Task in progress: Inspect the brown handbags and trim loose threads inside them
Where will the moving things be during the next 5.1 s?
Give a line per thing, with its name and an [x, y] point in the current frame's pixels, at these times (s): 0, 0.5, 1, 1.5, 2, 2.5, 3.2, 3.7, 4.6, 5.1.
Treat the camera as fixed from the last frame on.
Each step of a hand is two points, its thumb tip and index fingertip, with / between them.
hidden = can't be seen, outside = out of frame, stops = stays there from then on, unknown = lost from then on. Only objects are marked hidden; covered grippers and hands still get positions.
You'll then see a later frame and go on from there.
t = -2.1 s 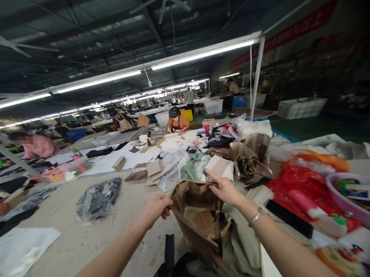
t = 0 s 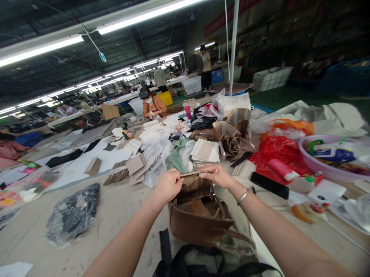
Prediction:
brown handbag: [198, 212] [196, 181] [191, 202] [197, 210] [198, 209] [199, 211] [198, 214] [189, 215] hidden hidden
left hand: [183, 180]/[179, 186] [182, 183]/[181, 184] [182, 181]/[180, 185] [180, 177]/[178, 182] [181, 176]/[178, 182] [179, 176]/[176, 183] [179, 178]/[177, 184] [173, 180]/[170, 186] [175, 184]/[173, 186] [177, 189]/[175, 183]

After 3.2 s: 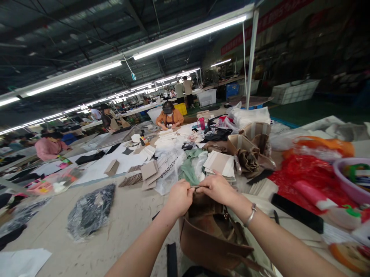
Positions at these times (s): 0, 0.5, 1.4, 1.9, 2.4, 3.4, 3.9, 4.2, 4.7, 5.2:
brown handbag: [211, 231] [202, 229] hidden hidden [185, 218] [194, 194] [196, 209] [197, 219] [200, 240] [200, 235]
left hand: [193, 188]/[191, 194] [187, 190]/[184, 195] [188, 194]/[185, 196] [191, 199]/[189, 193] [184, 205]/[184, 195] [186, 191]/[185, 192] unknown

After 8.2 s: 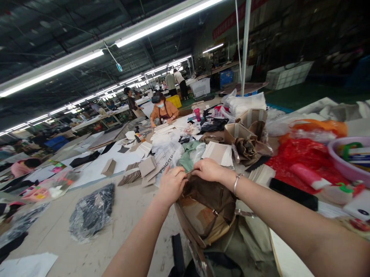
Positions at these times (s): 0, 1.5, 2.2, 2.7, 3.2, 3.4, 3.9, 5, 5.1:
brown handbag: [205, 212] [206, 212] [206, 209] [205, 209] [206, 212] [206, 212] [204, 211] [206, 204] [206, 206]
left hand: [186, 179]/[187, 178] [183, 181]/[182, 185] [179, 179]/[179, 183] [179, 179]/[179, 183] [180, 184]/[179, 188] [180, 183]/[178, 187] [182, 184]/[178, 173] [178, 176]/[179, 178] [178, 177]/[179, 179]
right hand: [193, 172]/[196, 174] [192, 172]/[190, 172] [191, 183]/[185, 172] [189, 173]/[190, 174] [187, 178]/[184, 177] [187, 178]/[189, 178] [187, 173]/[188, 175] [188, 176]/[184, 167] [186, 176]/[186, 172]

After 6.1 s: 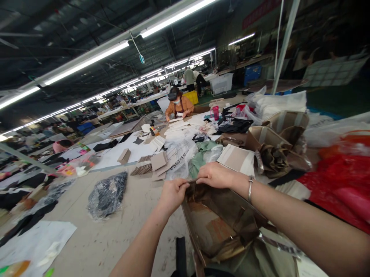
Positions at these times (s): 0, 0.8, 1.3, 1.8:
brown handbag: [220, 223] [218, 227] [218, 229] [216, 232]
left hand: [187, 184]/[191, 185] [185, 186]/[186, 191] [184, 188]/[184, 195] [184, 189]/[185, 195]
right hand: [197, 182]/[201, 182] [199, 176]/[197, 176] [199, 167]/[201, 176] [193, 179]/[196, 185]

